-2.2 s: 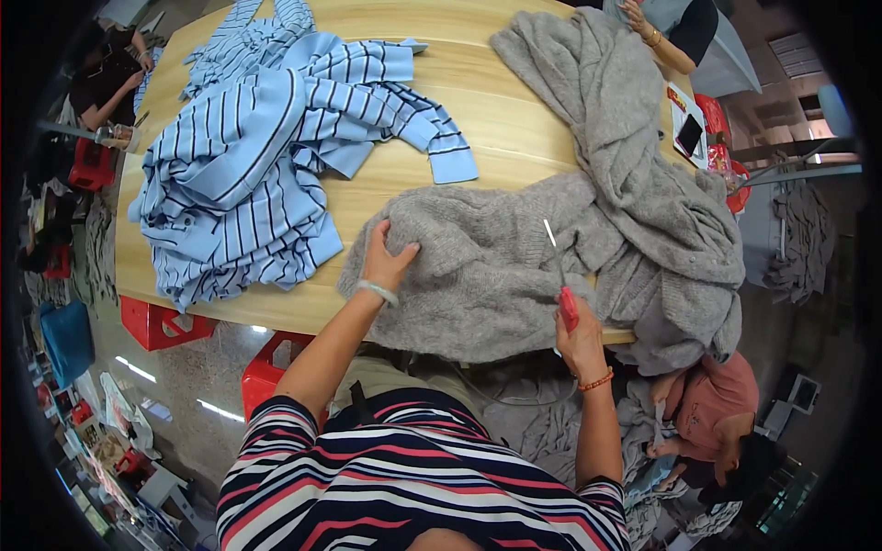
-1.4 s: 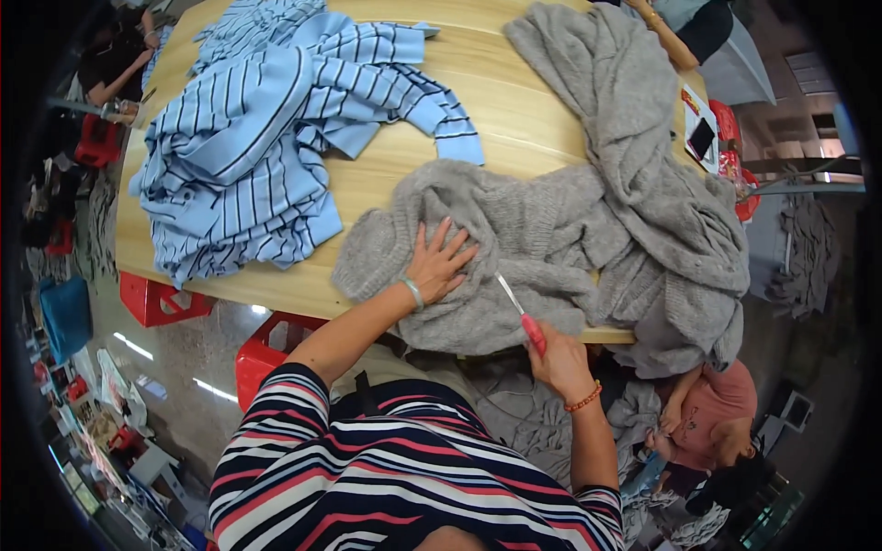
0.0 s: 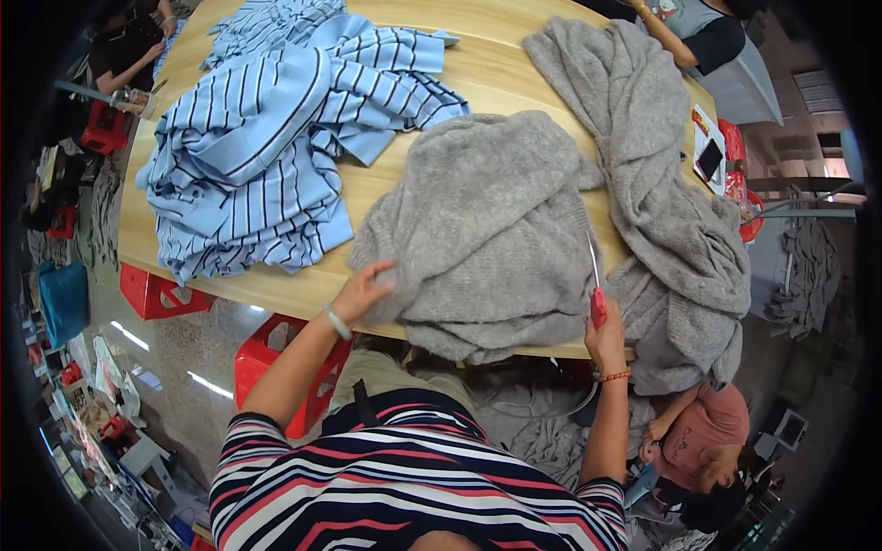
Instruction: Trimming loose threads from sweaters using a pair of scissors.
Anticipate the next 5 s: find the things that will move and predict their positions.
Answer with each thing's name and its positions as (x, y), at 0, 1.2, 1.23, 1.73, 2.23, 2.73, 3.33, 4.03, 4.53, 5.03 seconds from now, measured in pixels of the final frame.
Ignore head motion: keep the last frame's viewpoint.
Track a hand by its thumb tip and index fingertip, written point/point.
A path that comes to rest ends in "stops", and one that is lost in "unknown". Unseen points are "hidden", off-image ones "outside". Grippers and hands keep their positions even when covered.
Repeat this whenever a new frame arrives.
red-handled tool with metal tip: (598, 292) (569, 303) (568, 308) (559, 276) (564, 306) (535, 334) (542, 351) (509, 375) (514, 373) (502, 367)
gray knit sweater: (482, 234) (490, 253) (495, 254) (500, 249) (505, 245) (507, 251) (500, 254) (494, 246) (491, 257) (509, 252)
left hand: (391, 299)/(394, 269) (507, 287)/(530, 263) (507, 279)/(531, 255) (495, 275)/(515, 253) (517, 225)/(512, 224) (508, 240)/(505, 245) (502, 238)/(499, 242) (472, 255)/(473, 245) (459, 232)/(480, 232) (456, 295)/(482, 285)
right hand: (593, 314)/(598, 290) (567, 327)/(571, 303) (566, 332)/(570, 309) (568, 306)/(570, 289) (559, 328)/(565, 309) (539, 355)/(545, 342) (535, 377)/(539, 358) (509, 400)/(514, 382) (508, 396)/(518, 376) (498, 393)/(503, 378)

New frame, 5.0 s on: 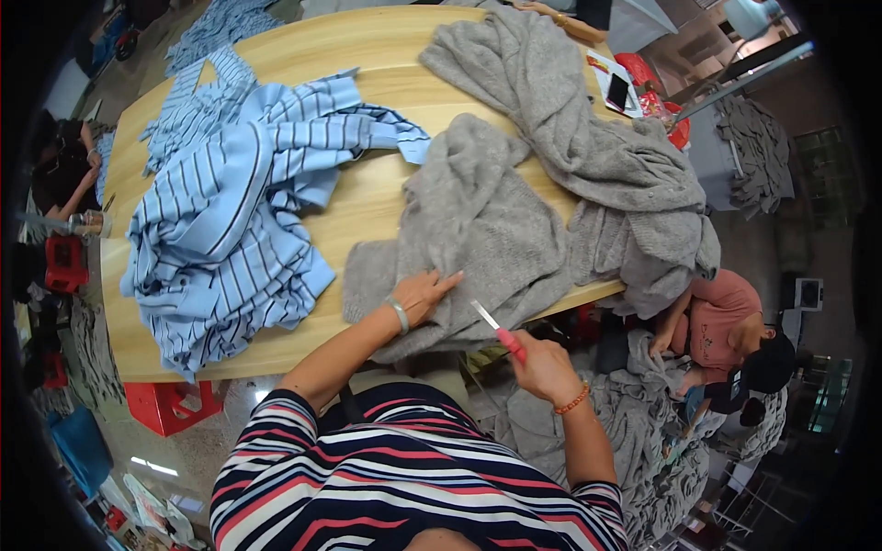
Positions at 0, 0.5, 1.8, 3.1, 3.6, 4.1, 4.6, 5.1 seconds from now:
red-handled tool with metal tip: (503, 335) (502, 312) hidden hidden (675, 287) (533, 212) (556, 224) (516, 254)
gray knit sweater: (466, 241) (458, 243) (508, 262) (634, 215) stops
gray knit sweater: (517, 72) (517, 72) (517, 72) (491, 76) (427, 165) (435, 145) (472, 121) (438, 186)
left hand: (437, 297)/(455, 278) (406, 265)/(393, 233) (521, 335)/(545, 320) (428, 60)/(431, 66) (344, 245)/(332, 218) (478, 227)/(486, 199) (448, 205)/(461, 193) (421, 295)/(415, 273)
right hand: (510, 358)/(508, 344) (514, 332)/(509, 315) (515, 345)/(516, 317) (656, 246)/(663, 242) (658, 286)/(674, 280) (538, 228)/(535, 202) (548, 238)/(554, 217) (518, 272)/(519, 247)

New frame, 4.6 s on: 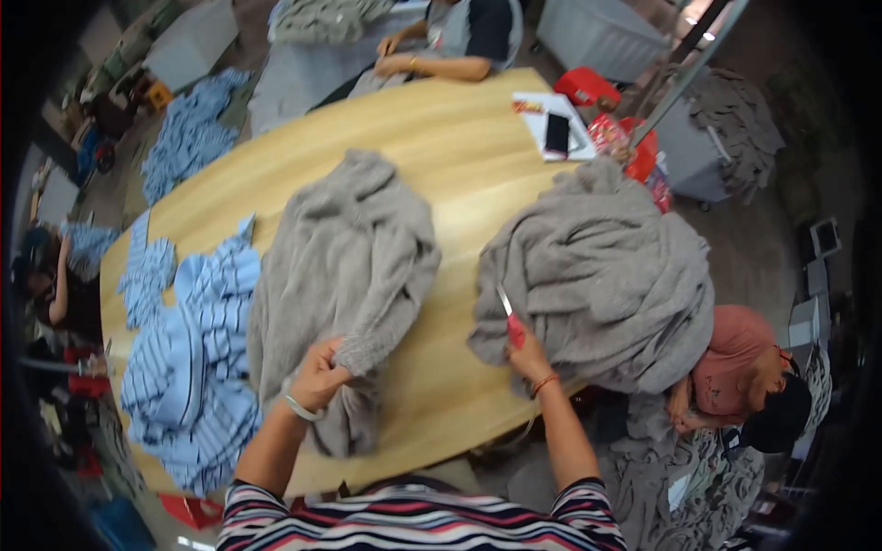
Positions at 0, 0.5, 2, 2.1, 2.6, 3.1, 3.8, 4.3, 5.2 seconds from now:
red-handled tool with metal tip: (513, 322) (459, 379) (454, 466) (475, 451) (481, 454) (490, 441) (484, 445) (395, 420) (643, 402)
gray knit sweater: (345, 282) (331, 357) (354, 343) (352, 347) (356, 349) (361, 353) (350, 370) (338, 383) (377, 479)
left hand: (349, 371)/(362, 353) (354, 444)/(343, 426) (412, 374)/(419, 366) (417, 374)/(425, 367) (412, 351)/(414, 341) (432, 397)/(443, 387) (368, 462)/(374, 433) (298, 421)/(302, 413) (353, 471)/(369, 457)
right hand: (505, 342)/(510, 315) (463, 396)/(461, 370) (467, 482)/(463, 457) (476, 475)/(474, 450) (485, 472)/(486, 445) (495, 462)/(495, 435) (482, 460)/(487, 435) (398, 439)/(403, 410) (604, 413)/(627, 379)

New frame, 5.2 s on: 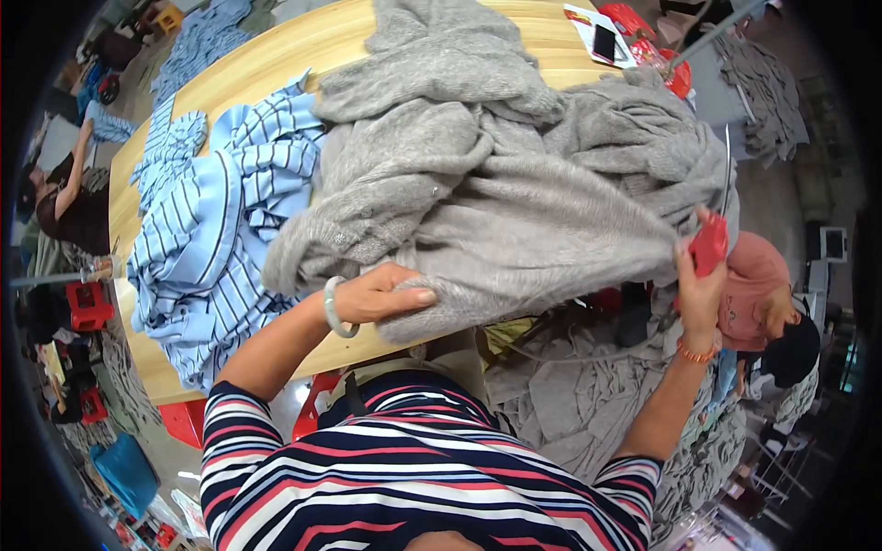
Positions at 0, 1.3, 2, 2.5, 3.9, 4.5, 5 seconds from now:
red-handled tool with metal tip: (711, 237) (529, 299) (490, 322) (486, 323) hidden hidden (738, 243)
gray knit sweater: (517, 241) (462, 190) (450, 196) hidden (633, 196) (623, 165) (633, 157)
gray knit sweater: hidden hidden hidden hidden (428, 202) (428, 210) (445, 176)
left hand: (424, 306)/(437, 295) (435, 203)/(448, 200) (428, 202)/(443, 204) unknown
right hand: (679, 245)/(695, 215) (527, 320)/(533, 287) (496, 341)/(495, 315) (494, 347)/(492, 322) (651, 268)/(666, 234) (735, 204)/(735, 195) (727, 258)/(725, 251)

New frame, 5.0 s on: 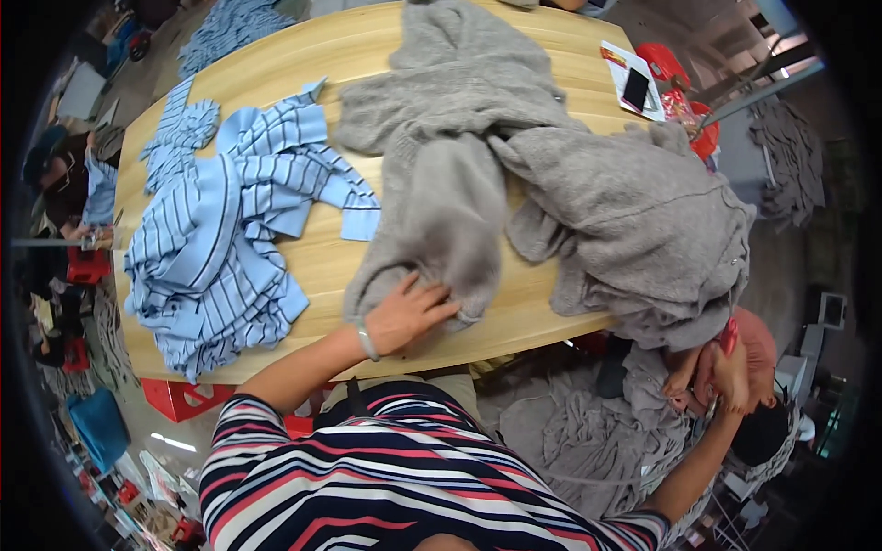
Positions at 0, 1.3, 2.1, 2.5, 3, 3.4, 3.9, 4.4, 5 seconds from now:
red-handled tool with metal tip: (730, 331) (501, 362) (479, 366) (472, 372) (460, 378) (535, 336) (530, 327) (531, 335) (535, 343)
gray knit sweater: (438, 227) (435, 257) (444, 230) (442, 229) (438, 225) (430, 242) (368, 224) (382, 247) (380, 247)
left hand: (430, 323)/(451, 305) (439, 307)/(451, 278) (445, 295)/(456, 268) (432, 313)/(448, 284) (427, 326)/(448, 288) (374, 262)/(376, 247) (390, 325)/(414, 299) (421, 361)/(439, 332) (420, 342)/(418, 331)
right hand: (716, 343)/(716, 336) (507, 385)/(508, 353) (490, 390)/(488, 360) (478, 398)/(477, 369) (474, 394)/(472, 369) (526, 360)/(536, 328) (524, 351)/(535, 321) (525, 357)/(535, 328) (527, 364)/(538, 337)

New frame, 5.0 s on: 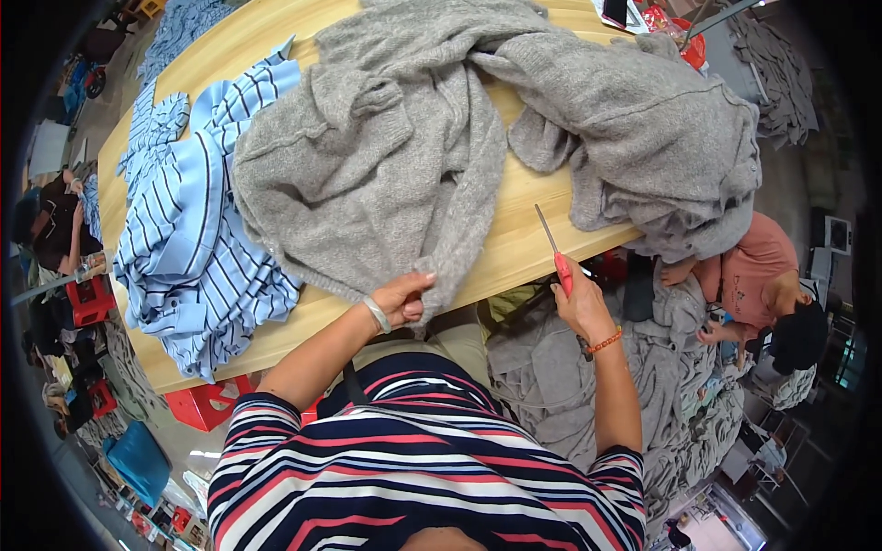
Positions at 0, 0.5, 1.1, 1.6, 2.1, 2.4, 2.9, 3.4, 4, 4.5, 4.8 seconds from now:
red-handled tool with metal tip: (561, 262) (525, 279) (482, 242) (479, 266) (456, 274) (427, 323) (424, 294) (437, 303) (590, 234) (693, 182) (730, 161)
gray knit sweater: (379, 186) (372, 188) (368, 189) (367, 186) (361, 191) (359, 191) (361, 195) (357, 189) (450, 239) (684, 152) (670, 133)
left hand: (439, 282)/(435, 272) (401, 288)/(394, 258) (448, 233)/(452, 201) (426, 256)/(422, 217) (410, 273)/(403, 238) (379, 280)/(364, 245) (379, 287)/(363, 253) (332, 284)/(323, 262) (420, 410)/(437, 417) (613, 215)/(664, 161) (514, 101)/(532, 52)
right hand: (557, 286)/(563, 255) (529, 303)/(530, 265) (488, 266)/(492, 238) (487, 289)/(490, 264) (462, 296)/(462, 268) (438, 342)/(433, 313) (432, 310)/(433, 289) (449, 321)/(449, 298) (471, 300)/(463, 251) (724, 213)/(746, 198) (721, 160)/(717, 165)

